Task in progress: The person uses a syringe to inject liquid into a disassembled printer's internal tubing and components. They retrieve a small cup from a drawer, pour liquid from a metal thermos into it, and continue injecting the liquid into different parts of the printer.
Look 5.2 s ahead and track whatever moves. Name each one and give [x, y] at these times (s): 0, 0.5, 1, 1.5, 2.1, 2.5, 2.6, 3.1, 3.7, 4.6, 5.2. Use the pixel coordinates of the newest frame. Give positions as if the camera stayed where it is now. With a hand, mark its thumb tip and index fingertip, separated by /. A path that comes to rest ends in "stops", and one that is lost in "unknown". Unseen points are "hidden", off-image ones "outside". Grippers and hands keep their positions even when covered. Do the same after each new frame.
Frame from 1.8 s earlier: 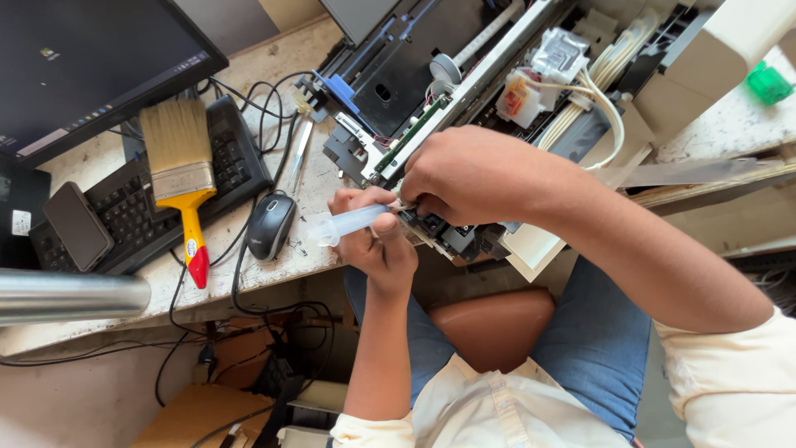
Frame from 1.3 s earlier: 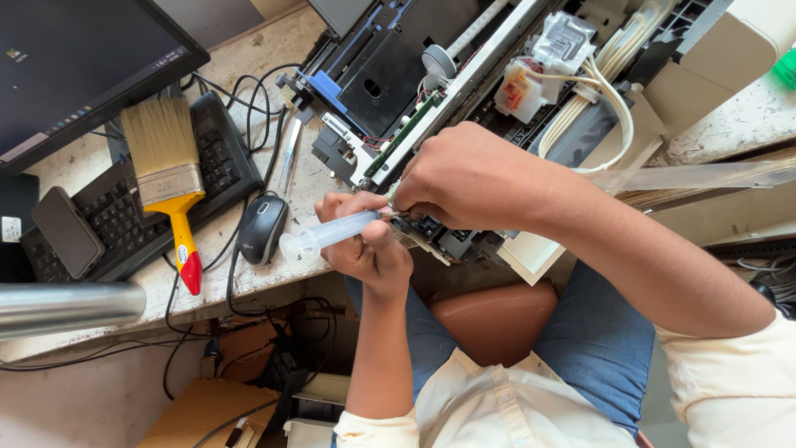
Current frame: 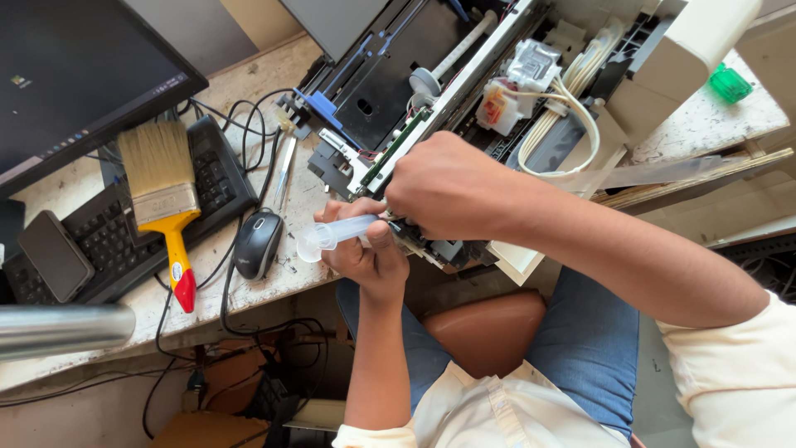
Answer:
clear plastic syringe: [341, 231] [336, 234] [345, 228] [341, 244] [370, 272] [366, 297] [367, 295] [325, 225] [313, 222] [312, 226] [313, 230]
left hand: [381, 224]/[383, 211] [381, 223]/[385, 213] [384, 222]/[385, 211] [349, 262]/[333, 215] [366, 291]/[374, 246] [349, 343]/[347, 287] [344, 352]/[339, 286] [308, 271]/[334, 187] [307, 244]/[352, 200] [310, 247]/[353, 215] [312, 252]/[354, 221]

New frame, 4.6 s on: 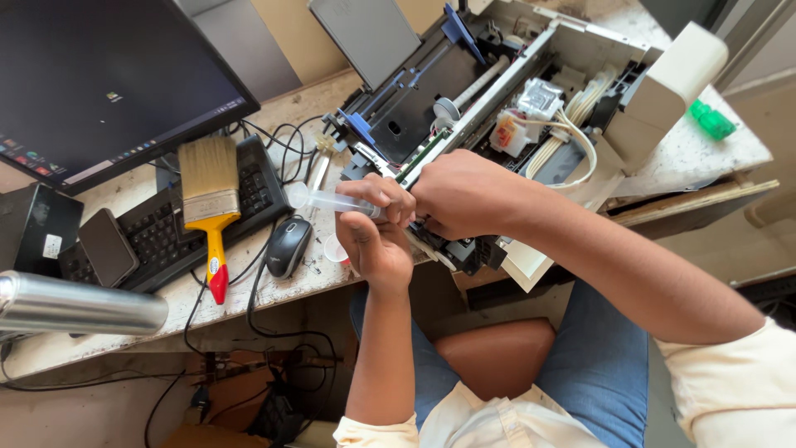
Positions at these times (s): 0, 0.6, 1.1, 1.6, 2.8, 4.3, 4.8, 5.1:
clear plastic syringe: [348, 204] [349, 207] [349, 214] [357, 228] [344, 245] [400, 226] [401, 234] [400, 201]
left hand: [347, 218]/[382, 200] [348, 224]/[383, 205] [354, 235]/[386, 218] [251, 281]/[382, 255] [277, 260]/[370, 272] [397, 204]/[375, 174] [393, 242]/[425, 200] [383, 208]/[416, 175]
right hand: [439, 223]/[434, 215] [446, 225]/[434, 220] [493, 346]/[508, 345] [469, 328]/[470, 324] [514, 323]/[537, 315] [503, 254]/[499, 243] [473, 244]/[469, 221] [457, 230]/[465, 201]

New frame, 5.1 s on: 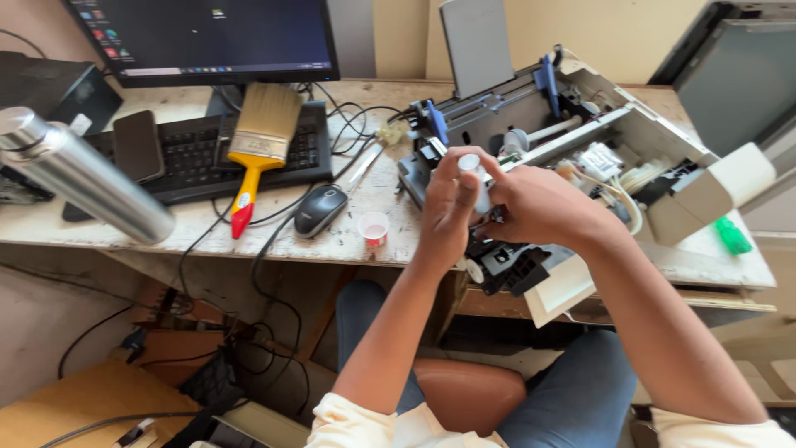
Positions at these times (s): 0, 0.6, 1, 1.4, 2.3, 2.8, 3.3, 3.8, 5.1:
clear plastic syringe: [475, 180] [476, 166] [472, 167] [475, 164] [472, 171] [512, 158] [541, 155] [476, 136] [500, 136]
left hand: [467, 177]/[491, 167] [472, 172]/[494, 165] [467, 172]/[489, 166] [467, 168]/[493, 158] [457, 171]/[486, 171] [521, 172]/[523, 156] [530, 188]/[535, 183] [484, 166]/[494, 149] [507, 165]/[514, 150]
right hand: [488, 235]/[504, 214] [492, 228]/[493, 215] [493, 226]/[493, 220] [490, 223]/[492, 218] [520, 181]/[502, 167] [518, 167]/[514, 142] [577, 129]/[561, 106] [496, 219]/[501, 202] [497, 210]/[503, 178]

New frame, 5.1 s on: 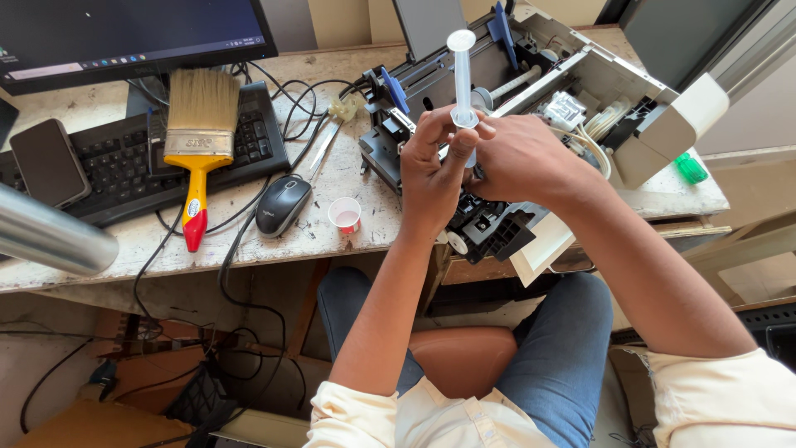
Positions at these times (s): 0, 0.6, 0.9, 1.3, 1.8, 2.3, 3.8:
clear plastic syringe: [464, 106] [461, 107] [459, 107] [465, 110] [462, 124] [441, 149] [453, 148]
left hand: [476, 136]/[481, 119] [472, 135]/[477, 122] [472, 134]/[476, 119] [477, 138]/[480, 121] [466, 136]/[486, 116] [393, 134]/[438, 178] [453, 124]/[444, 117]
right hand: [471, 185]/[472, 150] [471, 184]/[469, 148] [471, 185]/[472, 157] [474, 183]/[468, 148] [470, 181]/[477, 167] [485, 140]/[483, 126] [482, 139]/[477, 109]

